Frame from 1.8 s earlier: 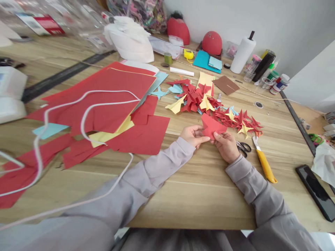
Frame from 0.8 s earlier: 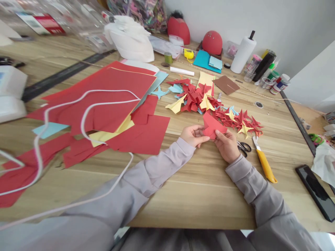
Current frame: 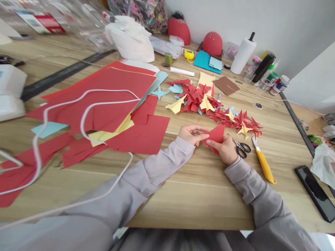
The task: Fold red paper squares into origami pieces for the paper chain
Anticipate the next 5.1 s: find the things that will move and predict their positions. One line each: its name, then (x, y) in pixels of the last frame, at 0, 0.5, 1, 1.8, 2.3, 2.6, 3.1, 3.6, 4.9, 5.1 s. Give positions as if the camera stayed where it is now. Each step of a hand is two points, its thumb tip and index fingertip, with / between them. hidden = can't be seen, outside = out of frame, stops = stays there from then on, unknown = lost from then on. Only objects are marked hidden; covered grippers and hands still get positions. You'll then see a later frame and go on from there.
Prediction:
folded red paper piece: (215, 137) (214, 143) (213, 144) (214, 145) (214, 144) (214, 143) (215, 141) (216, 135) (205, 136) (207, 134)
left hand: (212, 136)/(207, 131) (213, 139)/(208, 131) (211, 133)/(208, 132) (213, 140)/(208, 134) (212, 138)/(208, 134) (213, 139)/(208, 133) (213, 138)/(208, 132) (212, 134)/(204, 132) (208, 131)/(205, 127) (207, 130)/(205, 126)
right hand: (207, 141)/(207, 138) (212, 136)/(211, 140) (212, 135)/(212, 139) (212, 135)/(212, 138) (218, 130)/(215, 136) (213, 134)/(213, 136) (216, 131)/(215, 135) (210, 138)/(210, 134) (215, 144)/(205, 133) (219, 138)/(214, 130)

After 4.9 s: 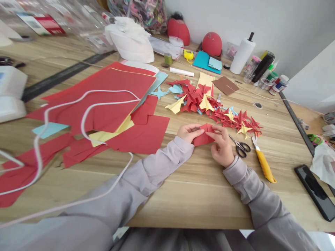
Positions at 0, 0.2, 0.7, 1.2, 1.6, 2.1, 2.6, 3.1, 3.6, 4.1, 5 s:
folded red paper piece: (205, 135) (207, 134) (207, 136) (208, 135) (208, 135) (208, 136) (208, 136) (208, 137) (208, 142) stops
left hand: (207, 131)/(205, 127) (207, 130)/(204, 126) (208, 133)/(203, 124) (207, 132)/(205, 130) (206, 133)/(206, 127) (206, 134)/(206, 129) (207, 135)/(207, 129) (209, 136)/(208, 130) (210, 135)/(206, 134) (210, 134)/(206, 131) (211, 136)/(207, 131)
right hand: (214, 143)/(205, 133) (219, 138)/(213, 129) (214, 137)/(210, 135) (213, 136)/(211, 133) (214, 136)/(213, 131) (213, 137)/(213, 132) (213, 136)/(213, 132) (212, 136)/(212, 133) (212, 135)/(212, 137) (212, 134)/(214, 138) (212, 134)/(215, 138)

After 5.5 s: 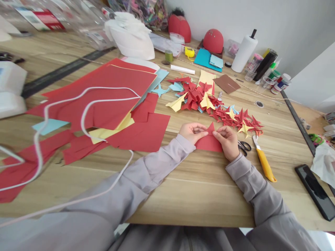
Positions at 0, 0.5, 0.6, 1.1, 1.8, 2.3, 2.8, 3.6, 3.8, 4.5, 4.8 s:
folded red paper piece: (209, 142) (209, 142) (209, 142) (209, 143) (208, 144) (209, 147) (208, 139) (214, 126) (215, 129) (214, 132) (214, 126)
left hand: (211, 134)/(207, 129) (211, 134)/(208, 129) (211, 132)/(208, 129) (213, 137)/(209, 130) (211, 137)/(209, 131) (213, 142)/(211, 134) (212, 133)/(206, 129) (210, 128)/(206, 124) (209, 129)/(206, 126) (213, 134)/(211, 130) (210, 128)/(208, 128)
right hand: (213, 133)/(217, 133) (211, 133)/(213, 134) (212, 133)/(214, 134) (212, 134)/(213, 136) (212, 134)/(213, 139) (211, 137)/(213, 141) (210, 136)/(212, 134) (210, 128)/(209, 128) (209, 129)/(209, 129) (212, 130)/(214, 129) (224, 129)/(212, 127)

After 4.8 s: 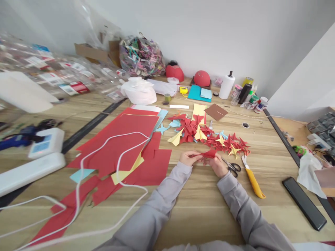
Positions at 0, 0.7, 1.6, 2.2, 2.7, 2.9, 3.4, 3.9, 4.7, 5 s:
left hand: (204, 157)/(202, 155) (205, 159)/(203, 158) (204, 157)/(203, 158) (204, 157)/(203, 157) (205, 157)/(202, 153) (204, 155)/(202, 153) (203, 154)/(200, 151) (200, 153)/(199, 148) (197, 150)/(197, 149) (195, 149)/(196, 149)
right hand: (214, 158)/(205, 155) (205, 157)/(206, 159) (204, 158)/(205, 162) (204, 158)/(204, 162) (207, 155)/(207, 157) (207, 155)/(208, 156) (207, 154)/(208, 156) (208, 155)/(209, 153) (204, 159)/(204, 156) (204, 158)/(204, 156)

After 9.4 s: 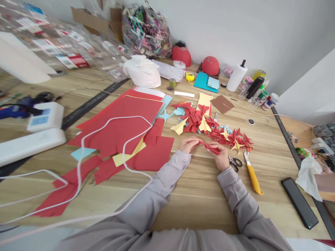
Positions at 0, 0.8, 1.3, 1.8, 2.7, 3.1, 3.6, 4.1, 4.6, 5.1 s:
left hand: (200, 141)/(201, 141) (202, 142)/(201, 143) (209, 149)/(207, 149) (209, 149)/(206, 150) (208, 151)/(206, 147) (207, 150)/(205, 147) (206, 150)/(204, 148) (206, 150)/(204, 148) (206, 150)/(204, 146) (208, 152)/(205, 140)
right hand: (208, 150)/(209, 147) (211, 146)/(211, 149) (208, 149)/(207, 150) (206, 151)/(205, 153) (207, 149)/(207, 148) (207, 149)/(208, 149) (207, 148)/(207, 151) (206, 149)/(206, 151) (207, 148)/(208, 150) (209, 146)/(209, 148)

